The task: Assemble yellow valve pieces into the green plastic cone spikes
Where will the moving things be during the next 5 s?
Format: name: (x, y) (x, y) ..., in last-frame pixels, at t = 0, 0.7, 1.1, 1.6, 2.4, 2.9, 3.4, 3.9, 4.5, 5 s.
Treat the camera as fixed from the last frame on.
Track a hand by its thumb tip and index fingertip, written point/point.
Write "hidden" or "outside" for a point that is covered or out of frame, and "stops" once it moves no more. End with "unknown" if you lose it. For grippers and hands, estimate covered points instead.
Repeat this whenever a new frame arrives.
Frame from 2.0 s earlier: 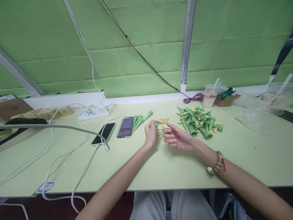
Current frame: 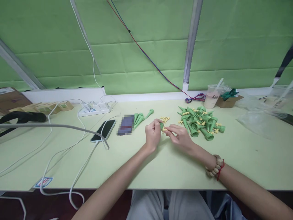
green plastic cone spike: (161, 128) (160, 131) (163, 130) (160, 135) (161, 132) (165, 131) (160, 134) (153, 126) stops
yellow valve body: (164, 130) (163, 131) (165, 134) (164, 130) (165, 129) (167, 134) (164, 131) (155, 122) stops
left hand: (157, 120)/(164, 125) (158, 122)/(164, 127) (158, 124)/(164, 128) (158, 122)/(166, 125) (158, 120)/(167, 123) (161, 122)/(170, 124) (157, 122)/(168, 124) (146, 115)/(156, 116) (144, 116)/(153, 116) (146, 115)/(154, 118)
right hand: (166, 130)/(163, 134) (163, 135)/(166, 135) (163, 127)/(170, 139) (165, 132)/(166, 137) (164, 130)/(167, 137) (164, 129)/(170, 138) (165, 131)/(165, 140) (171, 117)/(169, 134) (171, 132)/(178, 130) (170, 125)/(161, 129)

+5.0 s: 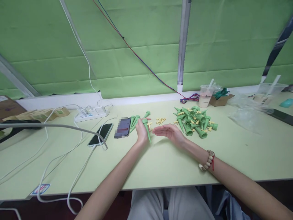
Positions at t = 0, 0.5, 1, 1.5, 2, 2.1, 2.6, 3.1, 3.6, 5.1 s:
green plastic cone spike: (146, 128) (145, 127) (143, 127) (148, 130) (148, 130) (149, 131) (149, 131) (151, 130) (153, 128) (154, 128)
yellow valve body: (149, 124) (147, 123) (145, 122) (151, 127) (151, 126) (152, 127) (151, 126) (154, 127) (155, 129) (158, 130)
small yellow valve pin: hidden hidden hidden hidden (157, 135) (159, 132) (159, 124) (157, 126) (156, 131) (159, 133)
left hand: (141, 118)/(150, 120) (140, 119)/(148, 120) (138, 119)/(146, 119) (144, 121)/(150, 123) (144, 121)/(151, 123) (145, 122)/(152, 123) (145, 122)/(152, 124) (145, 118)/(154, 122) (148, 119)/(156, 124) (148, 118)/(157, 125)
right hand: (164, 125)/(156, 130) (166, 117)/(164, 120) (166, 128)/(162, 121) (154, 139)/(150, 133) (159, 135)/(158, 135) (160, 132)/(158, 131) (159, 127)/(158, 124) (158, 128)/(156, 127) (156, 132)/(155, 133) (159, 126)/(158, 135)

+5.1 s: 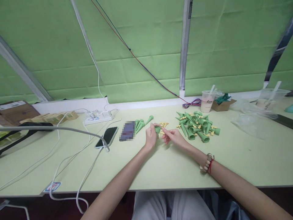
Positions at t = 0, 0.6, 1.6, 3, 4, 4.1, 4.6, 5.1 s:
green plastic cone spike: (157, 131) (159, 132) (157, 136) (158, 131) (159, 137) (160, 137) (164, 141) (163, 142)
yellow valve body: (161, 133) (162, 134) (161, 132) (160, 133) (163, 135) (163, 135) (166, 139) (166, 137)
small yellow valve pin: (163, 136) (164, 136) (161, 134) (162, 135) (164, 136) (164, 136) (166, 139) (169, 142)
left hand: (153, 122)/(161, 128) (155, 122)/(162, 129) (153, 123)/(162, 128) (153, 123)/(161, 128) (156, 125)/(163, 133) (157, 125)/(164, 133) (157, 127)/(167, 132) (156, 128)/(166, 136)
right hand: (162, 129)/(161, 138) (163, 130)/(166, 139) (162, 133)/(162, 138) (163, 132)/(167, 140) (164, 134)/(162, 135) (165, 135)/(163, 137) (168, 136)/(172, 144) (166, 138)/(168, 142)

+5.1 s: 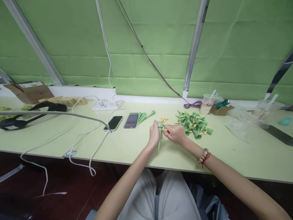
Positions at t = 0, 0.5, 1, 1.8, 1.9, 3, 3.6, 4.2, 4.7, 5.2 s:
green plastic cone spike: (160, 132) (164, 132) (168, 135) (160, 124) (160, 120) (159, 112) (155, 118) (164, 118) (197, 118) hidden
yellow valve body: (163, 128) (167, 134) (171, 138) (165, 119) (165, 115) (161, 116) hidden hidden hidden hidden
small yellow valve pin: (166, 133) (168, 136) (172, 138) hidden hidden hidden hidden hidden hidden hidden
left hand: (157, 120)/(164, 128) (159, 124)/(166, 128) (165, 131)/(170, 132) (163, 111)/(168, 114) (165, 112)/(168, 109) (156, 113)/(162, 110) (153, 120)/(158, 115) (159, 124)/(161, 114) (147, 127)/(148, 124) (145, 126)/(145, 121)
right hand: (163, 128)/(165, 133) (168, 136)/(170, 142) (171, 139)/(173, 145) (166, 120)/(165, 121) (167, 116)/(165, 118) (161, 113)/(161, 113) (157, 117)/(158, 119) (163, 120)/(162, 115) (197, 112)/(198, 112) (187, 117)/(184, 116)

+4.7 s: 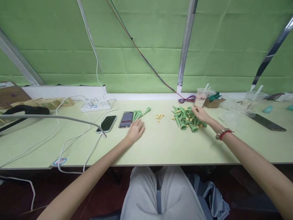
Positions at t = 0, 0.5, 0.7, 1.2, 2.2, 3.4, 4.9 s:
green plastic cone spike: hidden hidden hidden hidden (138, 114) (148, 119) (143, 121)
left hand: (143, 126)/(144, 122) (141, 124)/(141, 119) (141, 124)/(142, 120) (142, 119)/(143, 115) (139, 116)/(141, 109) (145, 114)/(144, 113) (142, 113)/(146, 118)
right hand: (192, 107)/(192, 106) (183, 112)/(180, 111) (165, 130)/(166, 130) (160, 125)/(164, 128) (162, 125)/(165, 128) (161, 121)/(158, 115) (160, 122)/(158, 116)

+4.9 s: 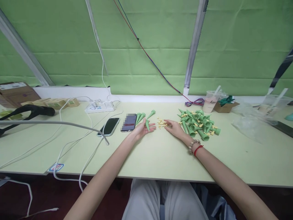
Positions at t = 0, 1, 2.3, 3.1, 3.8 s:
right hand: (165, 127)/(163, 120) (163, 129)/(162, 121) (165, 130)/(167, 123) (168, 120)/(166, 124) (166, 128)/(167, 124)

